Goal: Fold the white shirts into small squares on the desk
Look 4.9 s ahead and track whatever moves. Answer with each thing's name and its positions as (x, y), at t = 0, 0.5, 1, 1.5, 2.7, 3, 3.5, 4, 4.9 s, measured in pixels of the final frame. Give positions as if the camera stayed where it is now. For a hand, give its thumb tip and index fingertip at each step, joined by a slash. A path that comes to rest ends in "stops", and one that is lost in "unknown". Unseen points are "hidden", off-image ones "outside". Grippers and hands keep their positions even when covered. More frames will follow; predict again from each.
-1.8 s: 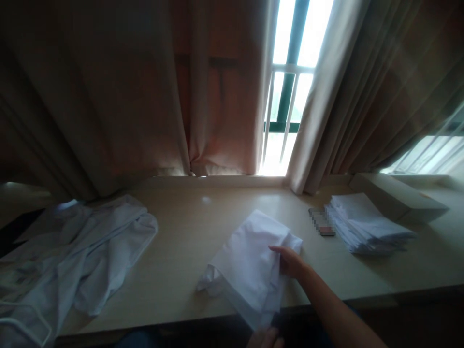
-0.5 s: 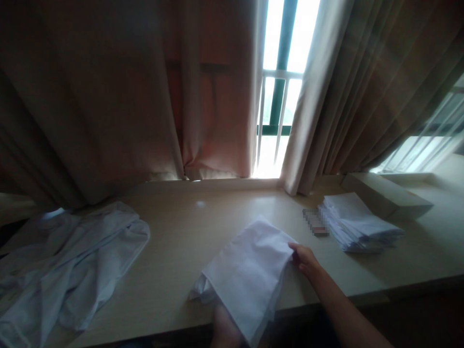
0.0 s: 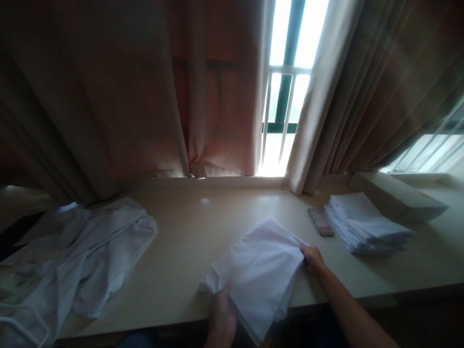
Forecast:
left hand: (235, 280)/(231, 274) (208, 279)/(214, 276) (217, 279)/(219, 276) (246, 298)/(239, 311) (245, 275)/(244, 253) stops
right hand: (298, 248)/(299, 247) (299, 249)/(302, 248) (298, 249)/(301, 249) (302, 245)/(305, 244) (249, 244)/(251, 232) (257, 233)/(259, 224) (262, 214)/(267, 219) (268, 208)/(270, 208) (249, 239)/(252, 225)

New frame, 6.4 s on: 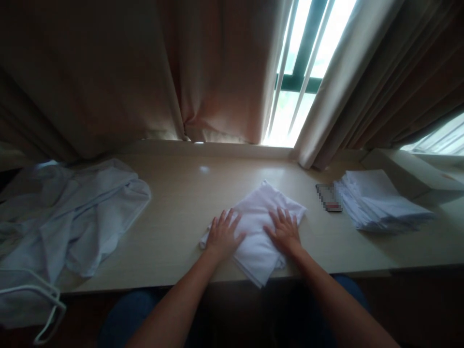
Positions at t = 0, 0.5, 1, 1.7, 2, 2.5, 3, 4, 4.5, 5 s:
white shirt: (259, 229) (260, 227) (259, 229) (257, 229) (255, 227) (258, 227) (258, 227) (258, 233) (258, 237) (262, 241)
right hand: (266, 227)/(271, 212) (267, 225)/(272, 210) (267, 225)/(272, 211) (247, 236)/(250, 220) (248, 236)/(249, 222) (249, 236)/(250, 222) (249, 236)/(251, 222) (276, 224)/(281, 208) (246, 198)/(255, 187) (248, 194)/(256, 184)

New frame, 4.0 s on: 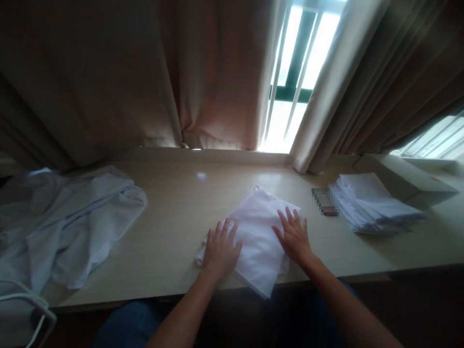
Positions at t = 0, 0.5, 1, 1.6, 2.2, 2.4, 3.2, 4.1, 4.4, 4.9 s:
white shirt: (256, 238) (255, 242) (260, 246) (258, 245) (256, 243) (255, 242) (253, 242) (252, 254) (253, 255) (251, 261)
right hand: (273, 228)/(277, 212) (243, 203)/(251, 192) (245, 199)/(253, 189) (247, 198)/(253, 190) (261, 233)/(267, 217) (268, 241)/(273, 226) (266, 222)/(273, 210) (272, 310)/(268, 281) (289, 295)/(271, 280) (291, 302)/(275, 286)

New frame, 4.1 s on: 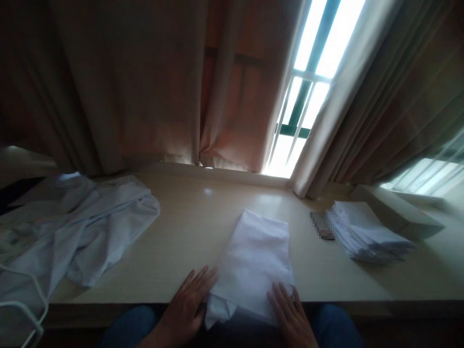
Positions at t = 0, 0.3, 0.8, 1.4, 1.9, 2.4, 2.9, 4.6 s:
white shirt: (256, 266) (256, 268) (254, 274) (257, 271) (257, 271) (252, 274) (248, 276) (252, 259)
left hand: (197, 301)/(220, 279) (203, 301)/(222, 292) (204, 297)/(227, 281) (221, 281)/(235, 263) (225, 287)/(234, 271) (223, 282)/(231, 276) (216, 274)/(215, 279) (228, 241)/(222, 245)
right hand: (273, 327)/(270, 294) (289, 312)/(272, 294) (291, 321)/(276, 302) (295, 318)/(278, 293) (308, 309)/(283, 286) (297, 295)/(278, 271) (283, 297)/(276, 289) (274, 241)/(279, 249)

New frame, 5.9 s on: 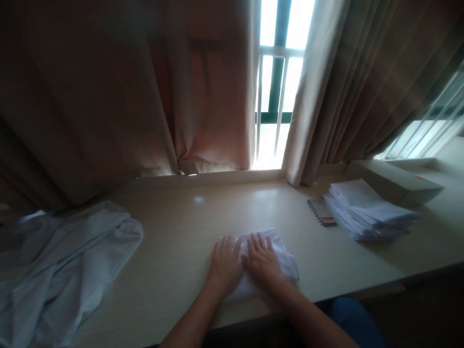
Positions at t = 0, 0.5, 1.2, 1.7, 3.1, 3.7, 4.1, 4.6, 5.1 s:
left hand: (243, 257)/(240, 240) (247, 258)/(240, 238) (246, 262)/(239, 241) (246, 265)/(239, 243) (233, 256)/(232, 239) (244, 254)/(233, 238) (212, 266)/(203, 255) (222, 301)/(210, 281) (219, 289)/(207, 292)
right hand: (242, 255)/(246, 239) (254, 251)/(258, 236) (255, 255)/(258, 239) (256, 247)/(264, 233) (236, 259)/(240, 241) (262, 255)/(268, 239) stops

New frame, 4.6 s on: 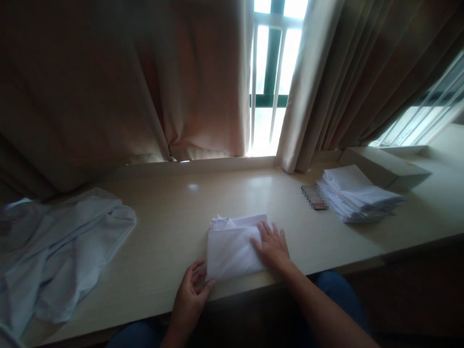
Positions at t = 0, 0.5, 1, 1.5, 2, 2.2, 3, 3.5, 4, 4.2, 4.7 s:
left hand: (215, 278)/(204, 261) (213, 268)/(201, 271) (210, 277)/(201, 278) (212, 258)/(204, 269) (237, 235)/(231, 222) (235, 236)/(228, 222) stops
right hand: (254, 239)/(260, 224) (254, 238)/(260, 224) (253, 238)/(260, 224) (254, 239)/(260, 225) (253, 238)/(259, 224) (254, 238)/(259, 223) (246, 230)/(253, 217) (246, 230)/(253, 217) (234, 252)/(241, 232) (235, 251)/(242, 230) unknown

